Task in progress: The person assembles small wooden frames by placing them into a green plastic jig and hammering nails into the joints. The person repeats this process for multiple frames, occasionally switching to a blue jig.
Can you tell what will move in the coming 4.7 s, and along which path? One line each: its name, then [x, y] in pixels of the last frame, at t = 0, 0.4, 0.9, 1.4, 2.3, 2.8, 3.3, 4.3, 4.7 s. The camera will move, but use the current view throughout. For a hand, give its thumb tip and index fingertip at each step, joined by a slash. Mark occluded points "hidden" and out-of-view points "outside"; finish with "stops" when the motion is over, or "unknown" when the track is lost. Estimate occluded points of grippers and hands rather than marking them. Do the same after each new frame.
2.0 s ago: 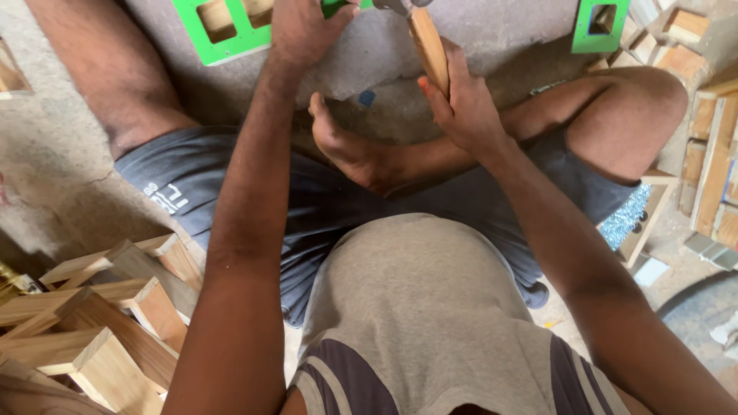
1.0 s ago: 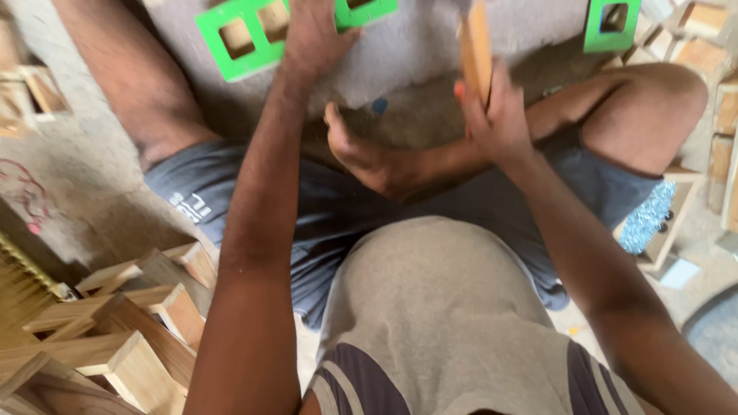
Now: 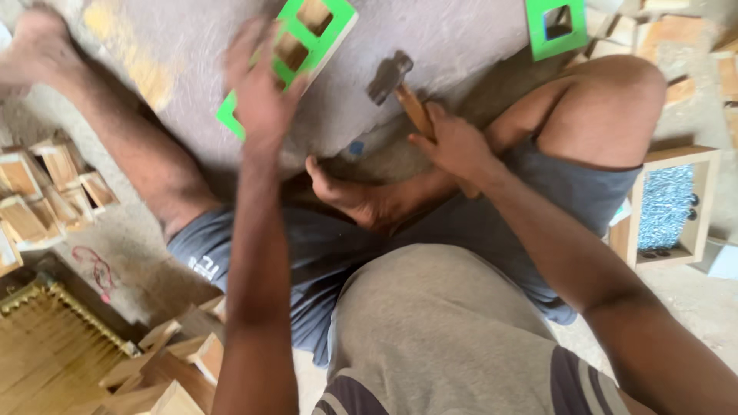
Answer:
hammer with wooden handle: [417, 115] [411, 109] [412, 110] [410, 115] [317, 132] [299, 141] [342, 95] [389, 140] [389, 140]
wooden frame with green four-hole plate: [288, 58] [279, 58] [279, 58] [291, 68] [286, 106] [293, 98] [292, 78] [261, 82] [251, 83]
left hand: [313, 78]/[280, 24] outside [233, 116]/[230, 102] [244, 113]/[239, 108] [278, 121]/[272, 120] [277, 127]/[260, 117] [276, 123]/[242, 91] [224, 134]/[216, 137] [231, 70]/[217, 55]
right hand: [413, 138]/[433, 104] [405, 133]/[422, 99] [407, 131]/[417, 104] [416, 141]/[426, 139] [345, 151]/[344, 129] [328, 146]/[324, 134] [363, 125]/[367, 110] [310, 38]/[309, 6] [417, 116]/[416, 91]

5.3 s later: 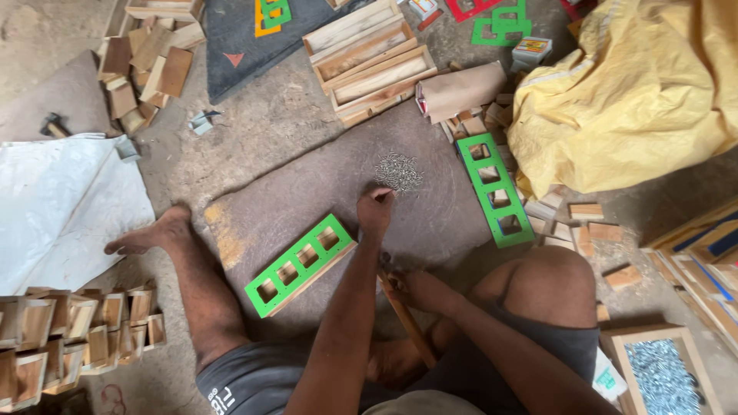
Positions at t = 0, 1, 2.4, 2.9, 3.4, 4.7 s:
hammer with wooden handle: [401, 309] [403, 282] [380, 267] [375, 263] [409, 273] [360, 302]
wooden frame with green four-hole plate: [299, 265] [299, 265] hidden hidden [319, 253] [329, 259]
left hand: [396, 188]/[392, 184] [314, 262]/[315, 256] unknown
right hand: [391, 292]/[393, 279] [407, 294]/[401, 266] [397, 284]/[405, 274] [395, 285]/[402, 272] [418, 302]/[429, 304] [383, 326]/[395, 320]

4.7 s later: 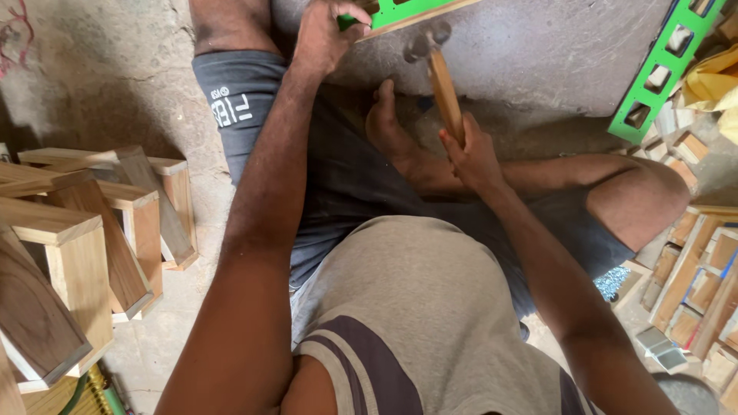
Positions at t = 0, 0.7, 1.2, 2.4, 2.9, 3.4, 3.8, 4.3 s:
hammer with wooden handle: [445, 90] [453, 67] [451, 55] [436, 131] stops
wooden frame with green four-hole plate: [406, 7] [380, 22] [400, 14] hidden hidden hidden hidden hidden
long open wooden frame: outside outside outside outside outside outside [389, 6] outside
left hand: [368, 28]/[367, 22] [363, 40]/[345, 16] [359, 33]/[350, 8] [386, 41]/[400, 3] outside outside outside outside
right hand: [440, 131]/[452, 132] [445, 112]/[454, 90] [446, 111]/[456, 108] unknown

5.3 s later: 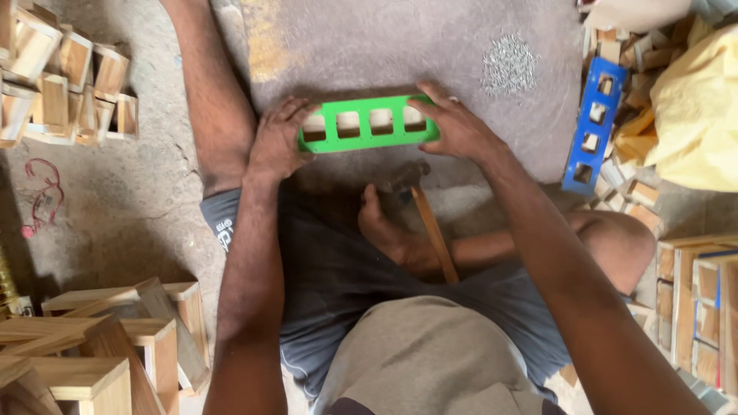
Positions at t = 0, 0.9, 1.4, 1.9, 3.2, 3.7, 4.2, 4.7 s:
hammer with wooden handle: [427, 219] [427, 219] [427, 219] [427, 219] [460, 186] [537, 217] [497, 195] [470, 190]
green four-hole plate: [367, 123] [363, 117] [364, 119] [365, 120] [348, 128] [352, 127] [355, 125] [374, 121]
long open wooden frame: [367, 127] [365, 124] [367, 124] [367, 125] [345, 129] [344, 126] [344, 123] [376, 127]
left hand: [314, 159]/[319, 105] [314, 157]/[295, 116] [489, 84]/[479, 77] [448, 100]/[451, 91] [414, 138]/[409, 131] unknown
right hand: [421, 149]/[409, 99] [419, 138]/[430, 116] [424, 137]/[433, 118] [423, 135]/[434, 112] [458, 220]/[469, 206] [495, 229]/[506, 205] [483, 224]/[489, 234] [463, 218]/[477, 224]

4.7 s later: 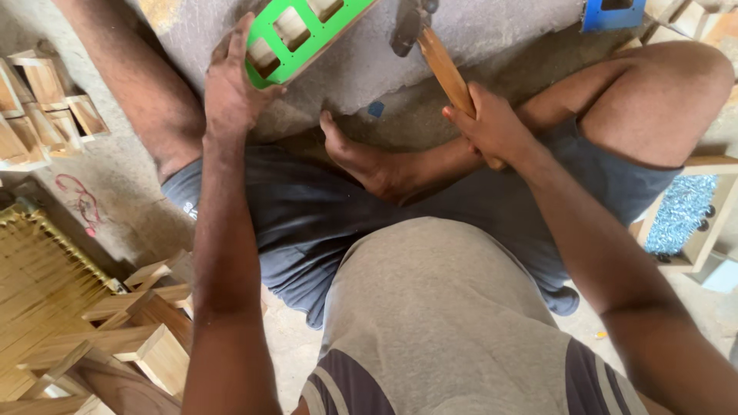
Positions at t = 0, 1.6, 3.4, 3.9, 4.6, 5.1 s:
hammer with wooden handle: [444, 71] [427, 78] [341, 94] [421, 108] [428, 127] [428, 127]
green four-hole plate: [309, 21] [318, 15] [328, 16] outside [285, 31] [278, 31]
long open wooden frame: [311, 29] [319, 19] [328, 19] [307, 11] [288, 38] [275, 39]
left hand: [286, 87]/[247, 11] [252, 62]/[248, 58] [276, 78]/[251, 41] outside [229, 66]/[195, 55] outside
right hand: [443, 111]/[465, 112] [432, 106]/[440, 106] [364, 112]/[365, 97] [428, 126]/[441, 119] [353, 5]/outside [435, 105]/[437, 95]

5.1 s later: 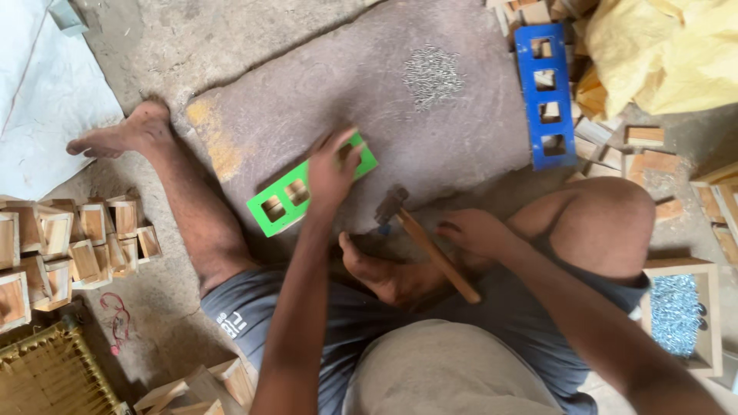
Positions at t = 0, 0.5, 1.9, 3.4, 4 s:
hammer with wooden handle: [423, 239] [423, 239] [423, 239] [420, 186] [431, 193]
left hand: [363, 147]/[353, 129] [425, 90]/[421, 85] [411, 105]/[406, 105] [366, 173]/[358, 170] [366, 184]/[348, 166]
right hand: [434, 230]/[435, 222] [417, 210]/[416, 195] [400, 229]/[404, 211] [425, 207]/[434, 198] [426, 213]/[433, 198]

